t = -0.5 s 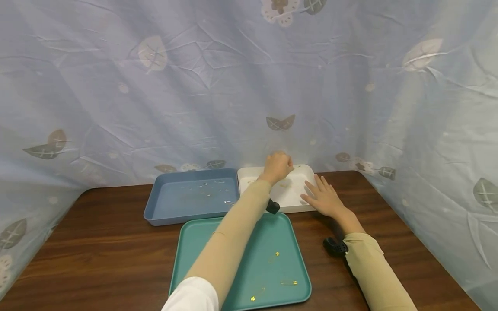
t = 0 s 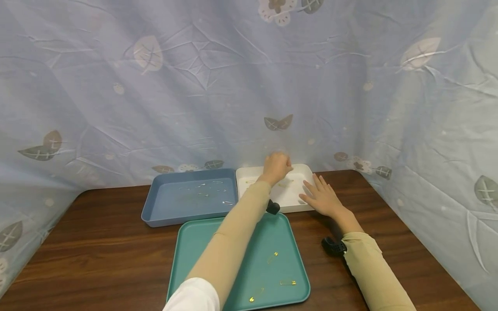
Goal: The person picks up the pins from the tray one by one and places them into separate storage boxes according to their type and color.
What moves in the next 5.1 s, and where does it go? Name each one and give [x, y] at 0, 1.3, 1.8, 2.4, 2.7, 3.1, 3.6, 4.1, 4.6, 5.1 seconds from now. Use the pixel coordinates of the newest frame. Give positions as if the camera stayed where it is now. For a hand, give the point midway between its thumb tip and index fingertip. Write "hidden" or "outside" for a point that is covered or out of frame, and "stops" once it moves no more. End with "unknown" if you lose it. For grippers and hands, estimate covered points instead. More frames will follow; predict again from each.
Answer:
gold safety pin: [291, 173] [278, 180] stops
left hand: [290, 168] [275, 177] [268, 188] [262, 208] [260, 217] [264, 231] [268, 254] [270, 262] [268, 262] [266, 253]

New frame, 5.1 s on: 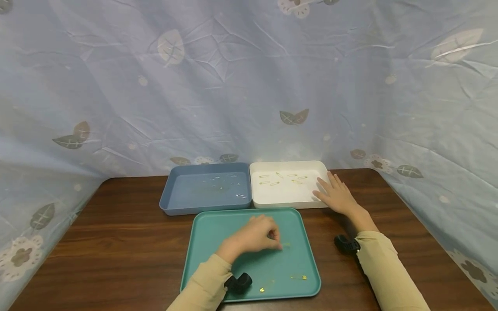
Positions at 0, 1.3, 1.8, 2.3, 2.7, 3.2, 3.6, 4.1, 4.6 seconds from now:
gold safety pin: [286, 246] [282, 188] [280, 174] stops
left hand: [279, 246] [276, 191] [274, 174] [276, 170] [277, 170] [275, 169] [272, 170] [272, 175] [270, 181]

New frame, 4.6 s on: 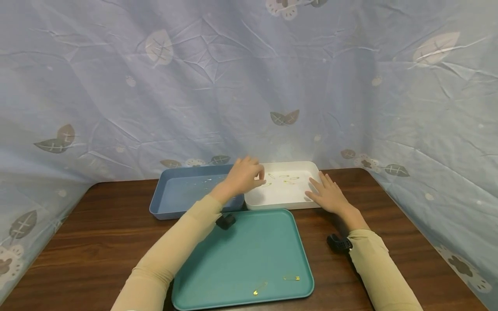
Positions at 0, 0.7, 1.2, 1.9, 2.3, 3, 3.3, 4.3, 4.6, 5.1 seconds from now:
gold safety pin: [261, 288] [261, 288] [261, 288] [261, 288] [261, 288] [260, 290] [258, 290] [257, 292] [255, 286] [252, 266]
left hand: [262, 182] [255, 204] [255, 225] [259, 264] [260, 281] [254, 285] [249, 285] [249, 287] [245, 280] [241, 264]

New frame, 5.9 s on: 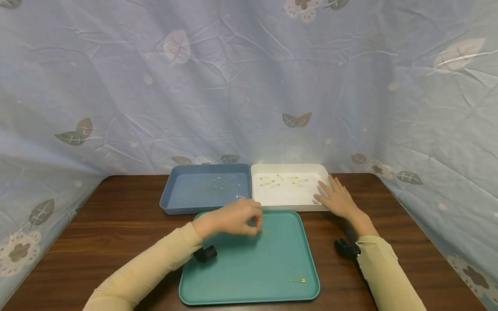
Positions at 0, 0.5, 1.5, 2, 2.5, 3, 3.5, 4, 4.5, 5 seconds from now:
gold safety pin: [265, 231] [272, 204] [287, 177] [289, 177] [285, 182] [279, 184] stops
left hand: [256, 229] [263, 203] [279, 178] [283, 176] [283, 177] [279, 183] [276, 195] [277, 209] [280, 230] [285, 252]

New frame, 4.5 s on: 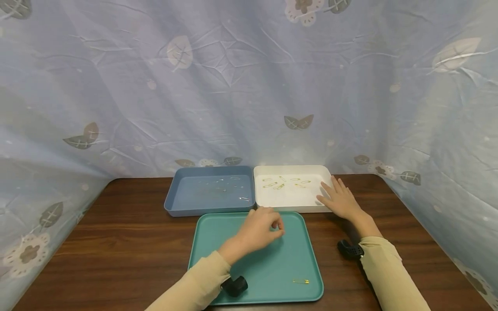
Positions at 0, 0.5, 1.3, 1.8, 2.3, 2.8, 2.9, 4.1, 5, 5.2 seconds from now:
gold safety pin: [302, 282] [302, 282] [302, 282] [303, 284] [300, 272] [296, 247] [295, 242] [297, 197] [297, 176] [299, 178]
left hand: [282, 231] [288, 252] [296, 279] [295, 282] [293, 271] [289, 247] [288, 242] [289, 197] [289, 175] [289, 177]

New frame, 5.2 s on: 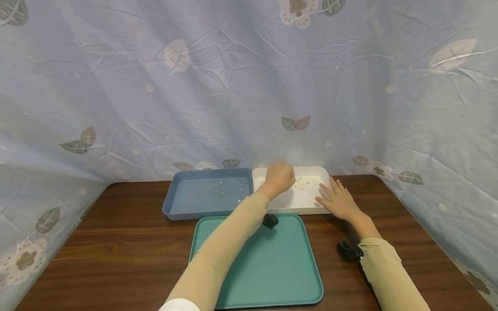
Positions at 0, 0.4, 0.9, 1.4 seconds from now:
gold safety pin: [297, 180] [295, 183] [290, 187] [290, 187]

